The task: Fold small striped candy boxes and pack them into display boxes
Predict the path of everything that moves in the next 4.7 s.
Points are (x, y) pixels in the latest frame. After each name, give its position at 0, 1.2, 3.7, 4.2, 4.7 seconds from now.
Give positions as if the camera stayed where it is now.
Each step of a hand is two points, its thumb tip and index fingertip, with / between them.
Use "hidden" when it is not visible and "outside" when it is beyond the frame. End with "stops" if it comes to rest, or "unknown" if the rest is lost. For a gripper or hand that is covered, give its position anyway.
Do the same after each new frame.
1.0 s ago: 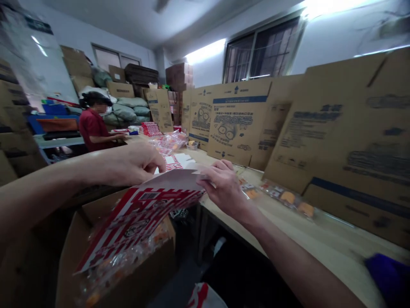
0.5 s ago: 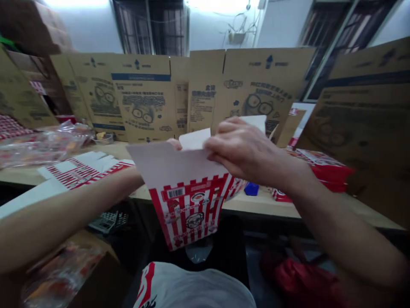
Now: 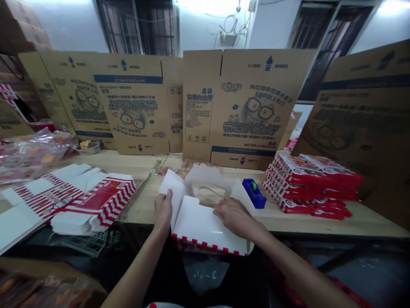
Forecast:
red-and-white striped display box with lid: (208, 218) (214, 212) (196, 168) (207, 175) (211, 175)
left hand: (172, 189)/(170, 203) (203, 201)/(199, 177) (207, 199)/(205, 201) (207, 191)/(202, 194) (228, 216)/(233, 203)
right hand: (216, 210)/(217, 216) (226, 208)/(236, 179) unknown

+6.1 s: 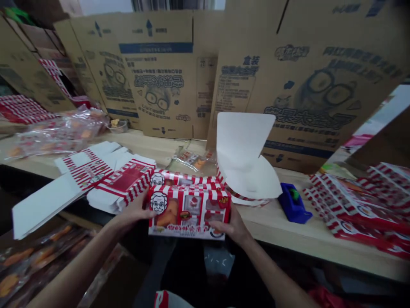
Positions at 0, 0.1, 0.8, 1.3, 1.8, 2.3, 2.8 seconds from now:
stack of small striped candy boxes: (189, 208) (184, 191) (191, 190) (192, 192) (190, 191) (181, 192) (233, 134)
left hand: (159, 213)/(164, 188) (158, 203)/(160, 177) (158, 182)/(167, 164) (167, 200)/(169, 176) (173, 201)/(168, 176) (171, 200)/(163, 177) (208, 180)/(196, 154)

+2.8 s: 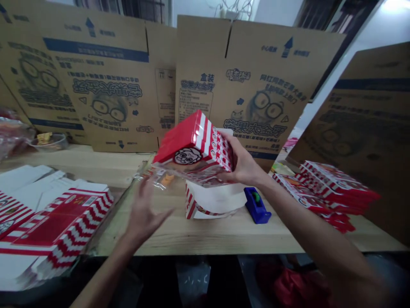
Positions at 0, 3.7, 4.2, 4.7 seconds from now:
stack of small striped candy boxes: (195, 150) (214, 192) stops
stack of small striped candy boxes: (307, 203) (301, 218) (314, 223) (248, 273)
left hand: (173, 204)/(156, 175) (296, 181)/(282, 179) (314, 192)/(297, 192) (222, 273)/(219, 237)
right hand: (217, 177)/(217, 132) (330, 227)/(320, 226) (351, 240)/(343, 232) (280, 302)/(257, 249)

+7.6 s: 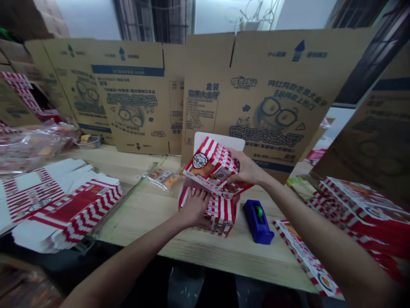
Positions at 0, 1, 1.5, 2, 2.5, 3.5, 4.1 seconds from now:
red-and-white striped display box with lid: (210, 211) (210, 211) (210, 211) (210, 211) (201, 206) (198, 207) (201, 209)
stack of small striped candy boxes: (211, 206) (209, 208) (205, 210) (200, 201) (200, 201) hidden hidden
stack of small striped candy boxes: (215, 167) (200, 178) (200, 183) (203, 182) (203, 182) hidden hidden
left hand: (211, 229)/(211, 193) (217, 226)/(212, 197) (216, 220)/(211, 199) unknown
right hand: (228, 179)/(224, 149) (223, 178)/(211, 160) (205, 181)/(204, 171) (249, 182)/(249, 170) (224, 197)/(232, 181) (212, 233)/(210, 207) (222, 214)/(213, 208)

